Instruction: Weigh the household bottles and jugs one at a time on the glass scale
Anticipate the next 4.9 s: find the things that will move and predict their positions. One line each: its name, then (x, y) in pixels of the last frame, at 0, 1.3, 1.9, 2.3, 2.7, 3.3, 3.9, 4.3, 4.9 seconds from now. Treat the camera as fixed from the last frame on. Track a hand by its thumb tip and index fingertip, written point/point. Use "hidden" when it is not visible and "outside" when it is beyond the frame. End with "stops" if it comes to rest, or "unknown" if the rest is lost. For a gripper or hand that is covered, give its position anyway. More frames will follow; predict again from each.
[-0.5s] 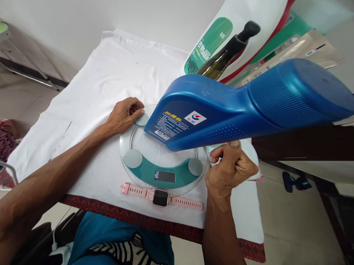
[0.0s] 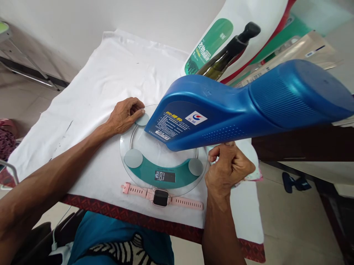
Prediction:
blue plastic bottle: (222, 112) (222, 112) (222, 112) (206, 118) (196, 116) hidden (307, 117) (281, 114) (287, 113)
left hand: (143, 112)/(143, 112) (142, 112)/(143, 112) (143, 111)/(143, 111) (143, 111)/(142, 111) (140, 111)/(141, 111) (141, 111)/(141, 110) (147, 108)/(142, 109) (148, 107)/(143, 109) (160, 80)/(150, 82)
right hand: (226, 139)/(209, 157) (229, 139)/(218, 146) (226, 148)/(247, 136) (177, 132)/(190, 119) (183, 119)/(193, 112) unknown

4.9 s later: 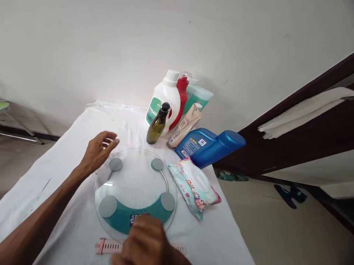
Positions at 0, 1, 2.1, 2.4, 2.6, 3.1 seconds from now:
olive-green pump bottle: (158, 125) (146, 122) (142, 157) stops
left hand: (121, 139)/(118, 139) (154, 132)/(147, 125) (108, 147)/(116, 144) (114, 151)/(119, 152) (114, 152)/(120, 155) (116, 152)/(121, 156)
right hand: (116, 242)/(128, 259) (160, 187)/(162, 188) (158, 176)/(162, 166) (158, 176)/(164, 167) (160, 177)/(169, 173) (169, 175)/(171, 179)

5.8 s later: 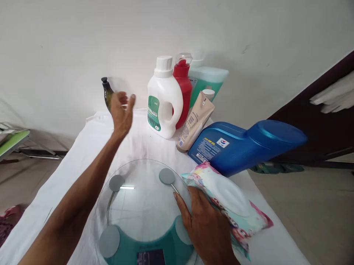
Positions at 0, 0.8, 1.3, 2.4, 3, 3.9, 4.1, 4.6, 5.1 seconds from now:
beige squeeze tube: (195, 121) (190, 127) (187, 129) (169, 174) (159, 148) (130, 171) (141, 170) (142, 152) (142, 152)
left hand: (133, 95)/(127, 94) (194, 108)/(187, 125) (194, 97)/(193, 123) (173, 208)/(192, 172) (144, 143)/(148, 144) (132, 160)/(127, 163) (143, 175)/(140, 171) (88, 169)/(110, 164) (95, 171)/(112, 171)

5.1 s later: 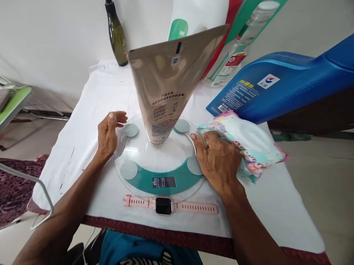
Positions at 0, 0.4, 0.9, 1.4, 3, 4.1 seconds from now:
beige squeeze tube: (167, 87) (167, 87) (167, 87) (167, 87) (129, 18) (128, 10)
left hand: (111, 111)/(127, 117) (114, 111)/(128, 118) (117, 113)/(129, 120) (138, 143)/(140, 111) (137, 48)/(133, 43) unknown
right hand: (191, 134)/(199, 141) (191, 134)/(200, 141) (190, 134)/(201, 142) (191, 134)/(200, 141) (190, 144)/(203, 134) (192, 133)/(200, 140)

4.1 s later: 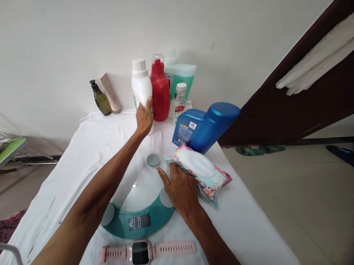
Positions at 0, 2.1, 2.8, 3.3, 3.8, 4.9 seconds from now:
white detergent jug with green label: hidden (127, 139) (127, 139) (127, 139) (127, 139) (77, 119)

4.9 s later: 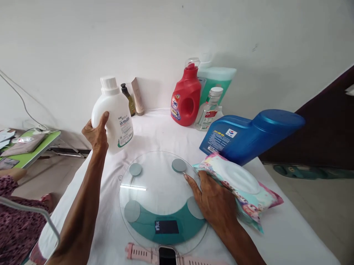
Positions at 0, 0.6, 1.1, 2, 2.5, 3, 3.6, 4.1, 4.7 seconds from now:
white detergent jug with green label: (113, 118) (124, 100) stops
pink and teal wet wipes pack: (240, 186) (240, 186) (240, 186) (240, 186) (240, 186) (248, 188) (195, 162) (157, 183) (152, 182)
left hand: (105, 111)/(102, 125) (119, 99)/(117, 103) (138, 103)/(120, 96) (189, 157)/(190, 143) (237, 185)/(236, 161) (231, 194)/(240, 171) (200, 181)/(184, 146) (155, 195)/(147, 165) (122, 160)/(131, 162)
right hand: (186, 175)/(198, 182) (188, 174)/(198, 175) (187, 174)/(198, 182) (186, 176)/(196, 179) (186, 173)/(195, 173) unknown

